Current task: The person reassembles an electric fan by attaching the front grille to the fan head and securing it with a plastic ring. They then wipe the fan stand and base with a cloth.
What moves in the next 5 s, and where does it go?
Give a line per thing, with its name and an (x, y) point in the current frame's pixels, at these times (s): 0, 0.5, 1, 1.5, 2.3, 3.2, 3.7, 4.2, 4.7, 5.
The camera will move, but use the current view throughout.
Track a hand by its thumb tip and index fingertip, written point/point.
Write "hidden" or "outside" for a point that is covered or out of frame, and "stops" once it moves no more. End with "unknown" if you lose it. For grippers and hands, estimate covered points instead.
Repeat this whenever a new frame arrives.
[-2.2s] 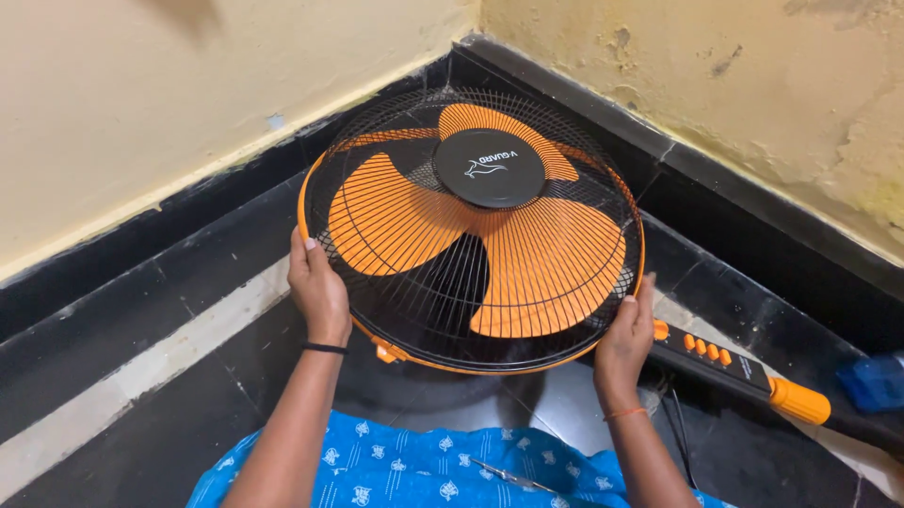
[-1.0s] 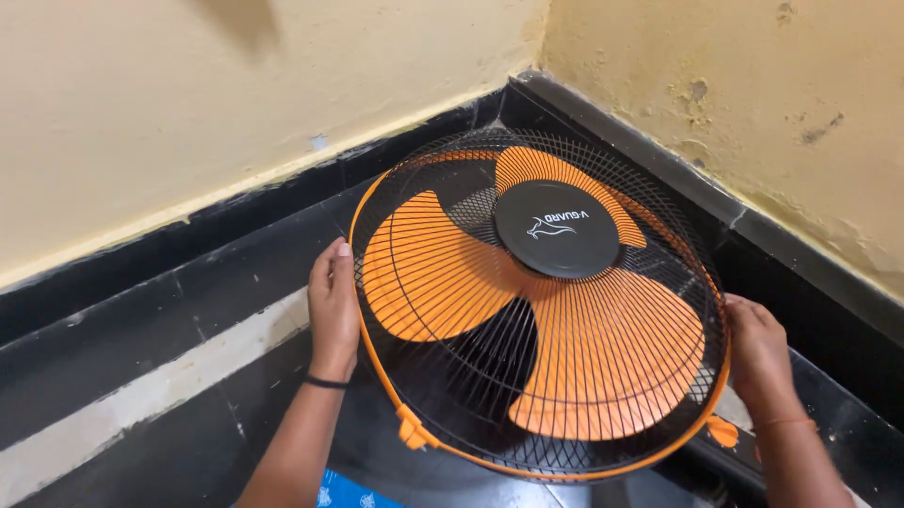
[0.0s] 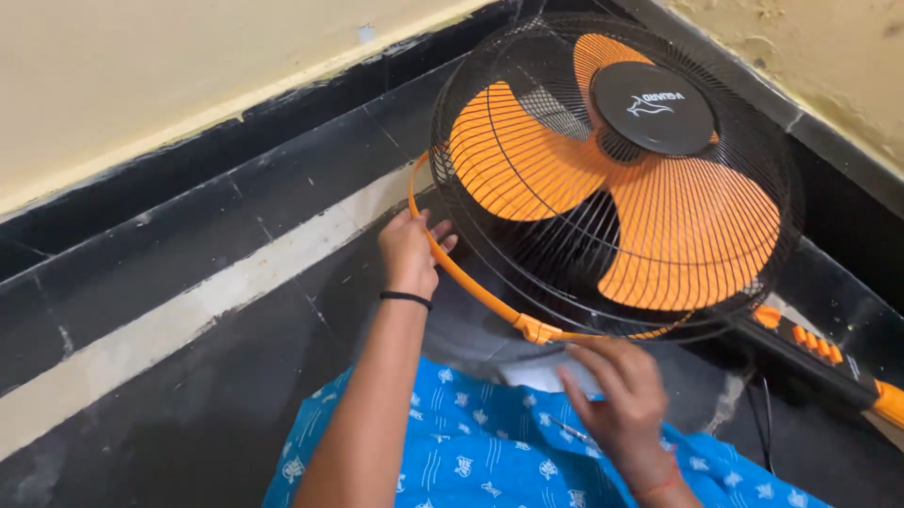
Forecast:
orange plastic ring: (534, 330) (543, 389) (646, 466) (631, 449) (763, 382) outside outside (426, 264) (436, 211) (436, 254)
left hand: (418, 216)/(419, 205) (502, 370)/(487, 333) (627, 482)/(642, 448) (606, 474)/(618, 429) (792, 451)/(769, 394) outside outside (337, 194)/(370, 204) (394, 150)/(387, 149) (395, 176)/(396, 148)
right hand: (566, 368)/(579, 351) (567, 404)/(570, 393) (645, 470)/(662, 455) (691, 357)/(711, 342) outside (676, 230)/(685, 215) (517, 191)/(498, 178) (829, 125)/(802, 119) (763, 183)/(766, 166) (756, 217)/(757, 189)

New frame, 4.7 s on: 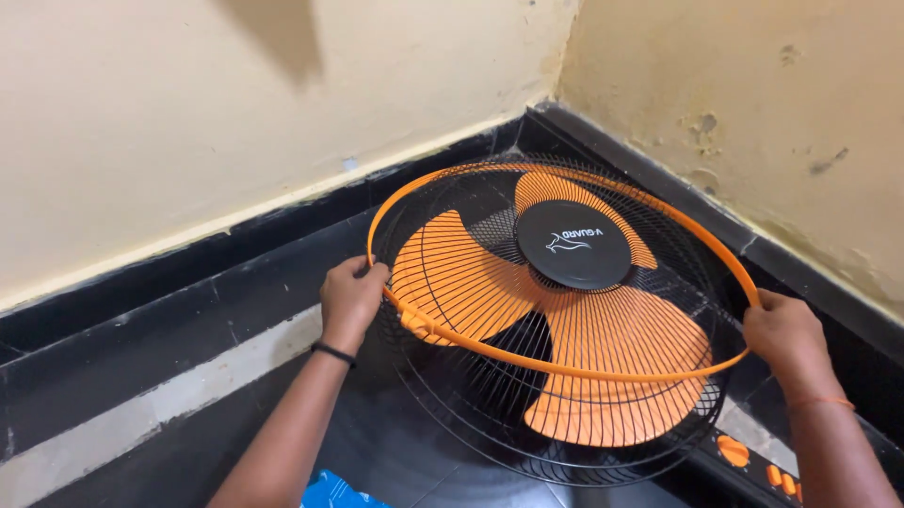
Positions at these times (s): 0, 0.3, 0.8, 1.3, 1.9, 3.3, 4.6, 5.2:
orange plastic ring: (420, 323) (413, 369) (398, 396) (386, 403) (397, 415) (408, 408) (327, 420) (344, 440)
left hand: (379, 266)/(375, 264) (376, 292)/(380, 265) (371, 318)/(361, 276) (366, 319)/(363, 278) (381, 312)/(384, 276) (374, 261)/(392, 245) (382, 201)/(404, 215) (382, 206)/(405, 220)
right hand: (751, 308)/(753, 290) (745, 344)/(744, 314) (734, 370)/(729, 334) (733, 368)/(730, 330) (736, 367)/(735, 330) (750, 315)/(733, 296) (701, 254)/(691, 246) (700, 253)/(687, 246)

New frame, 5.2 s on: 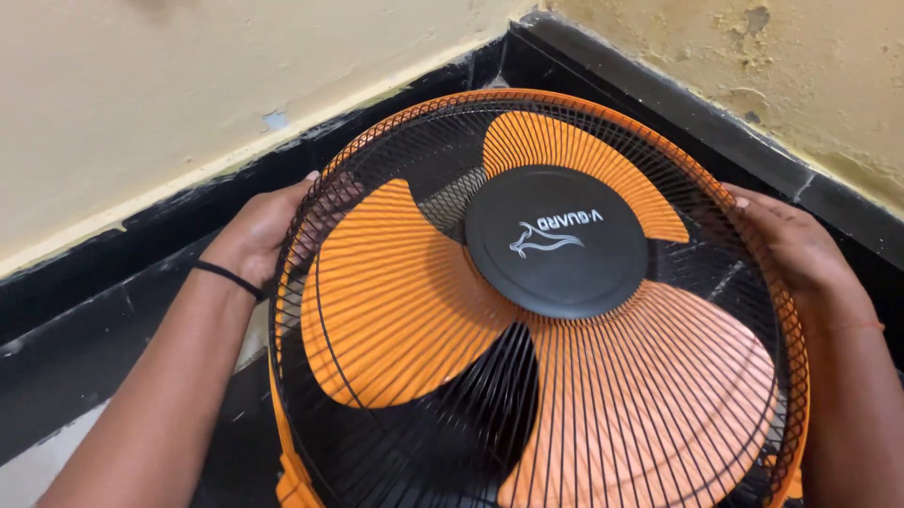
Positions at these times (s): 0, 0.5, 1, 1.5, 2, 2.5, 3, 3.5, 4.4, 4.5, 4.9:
orange plastic ring: (294, 480) (319, 499) (317, 501) (285, 486) (287, 489) (338, 480) (359, 485) (368, 486) (328, 394) (331, 388) (354, 394)
left hand: (315, 175)/(350, 192) (321, 190)/(349, 194) (329, 155)/(355, 187) (359, 142)/(372, 167) (350, 141)/(364, 163) (342, 151)/(358, 175) (339, 146)/(351, 171) (293, 168)/(333, 193) (298, 252)/(328, 242) (305, 240)/(333, 237) (310, 254)/(346, 258)
right hand: (739, 203)/(720, 192) (741, 206)/(728, 201) (740, 204)/(721, 188) (712, 189)/(705, 189) (723, 183)/(700, 182) (725, 210)/(700, 198) (747, 219)/(736, 219) (780, 334)/(757, 293) (771, 307)/(751, 281) (772, 303)/(752, 277) (781, 296)/(762, 269)

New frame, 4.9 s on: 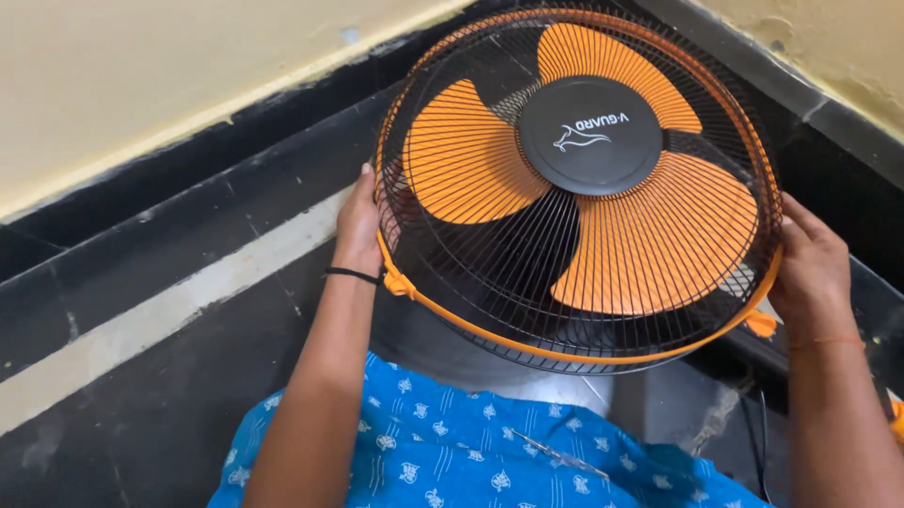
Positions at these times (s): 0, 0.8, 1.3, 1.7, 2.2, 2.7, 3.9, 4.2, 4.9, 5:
orange plastic ring: (401, 285) (410, 286) (407, 289) (404, 283) (418, 298) (441, 306) (565, 466) (596, 479) (585, 455) (586, 462)
small clear-handled screwdriver: (562, 456) (562, 456) (562, 456) (562, 456) (562, 456) (562, 456) (562, 456) (562, 456) (562, 456) (536, 465)
left hand: (365, 165)/(395, 171) (374, 147)/(387, 129) (372, 149)/(381, 131) (368, 151)/(389, 130) (360, 186)/(391, 177) (388, 243)/(395, 233) (550, 491)/(566, 450) (580, 507)/(597, 460) (574, 482)/(588, 439) (576, 487)/(590, 444)
right hand: (778, 214)/(765, 192) (826, 251)/(816, 224) (825, 247)/(815, 221) (810, 249)/(802, 220) (726, 280)/(768, 220) (630, 345)/(642, 331) (761, 382)/(755, 371) (711, 409)/(726, 400) (581, 452)/(592, 446) (548, 461)/(562, 452)

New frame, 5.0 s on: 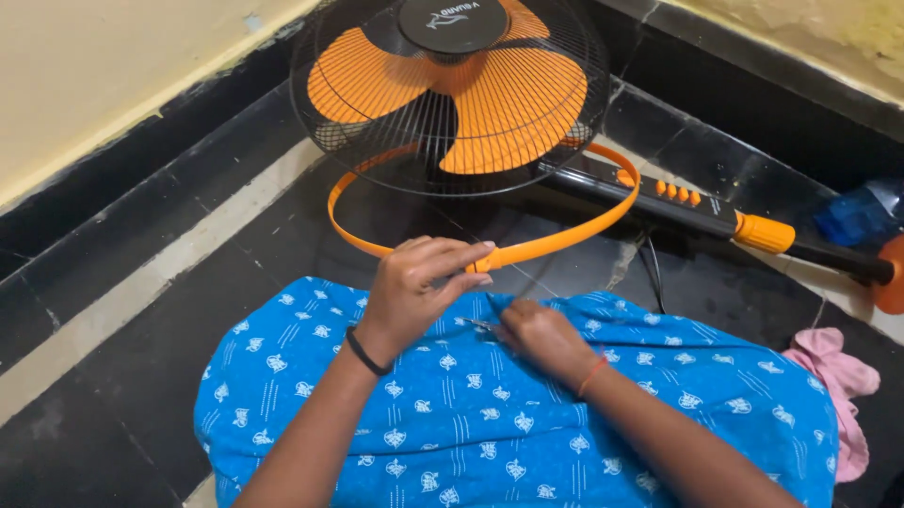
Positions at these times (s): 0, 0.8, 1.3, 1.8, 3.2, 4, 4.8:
orange plastic ring: (490, 261) (453, 245) (451, 246) (412, 246) (410, 265) (418, 265) (410, 245)
small clear-handled screwdriver: (487, 329) (498, 265) (487, 273) (427, 260) (430, 283) (437, 279) (416, 253)
left hand: (488, 282)/(489, 246) (446, 271)/(443, 234) (436, 269)/(438, 242) (393, 265)/(394, 240) (392, 276)/(394, 254) (400, 278)/(404, 258) (391, 252)/(397, 234)
right hand: (503, 334)/(513, 326) (531, 288)/(527, 290) (519, 273)/(518, 315) (461, 280)/(468, 267) (449, 290)/(465, 325) (459, 280)/(479, 289) (452, 270)/(451, 248)

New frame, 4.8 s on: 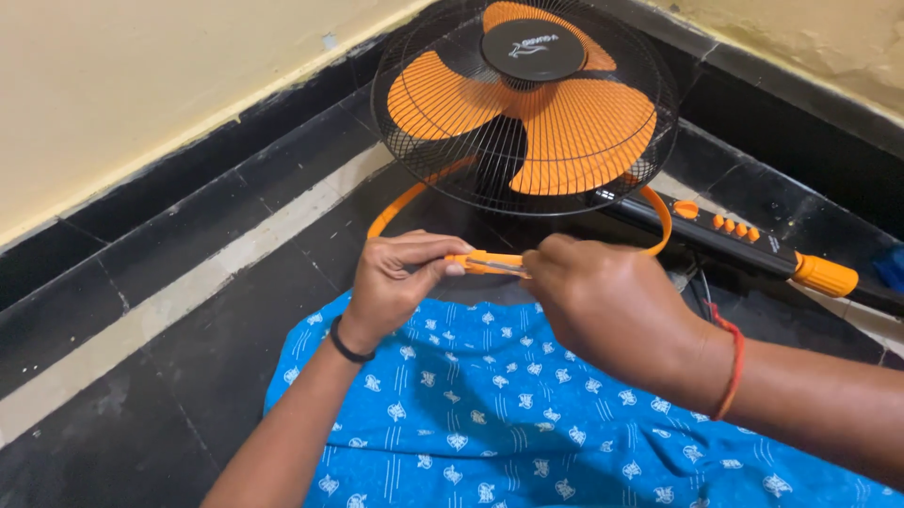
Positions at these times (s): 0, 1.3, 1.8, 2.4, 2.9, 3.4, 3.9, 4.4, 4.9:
small clear-handled screwdriver: (513, 270) (523, 289) (493, 295) (490, 297) (492, 284) (495, 276) (499, 271) (498, 264) (507, 274)
left hand: (459, 267)/(468, 250) (445, 273)/(454, 253) (442, 278)/(451, 258) (443, 280)/(451, 261) (448, 270)/(456, 251) (454, 271)/(463, 255) (461, 267)/(472, 253) (461, 258)/(470, 244) (473, 267)/(484, 254)
right hand: (529, 289)/(527, 267) (534, 308)/(535, 289) (502, 312)/(499, 294) (497, 291)/(509, 333) (508, 299)/(510, 306) (537, 308)/(509, 262) (525, 315)/(522, 285) (544, 290)/(527, 250) (550, 295)/(524, 256)

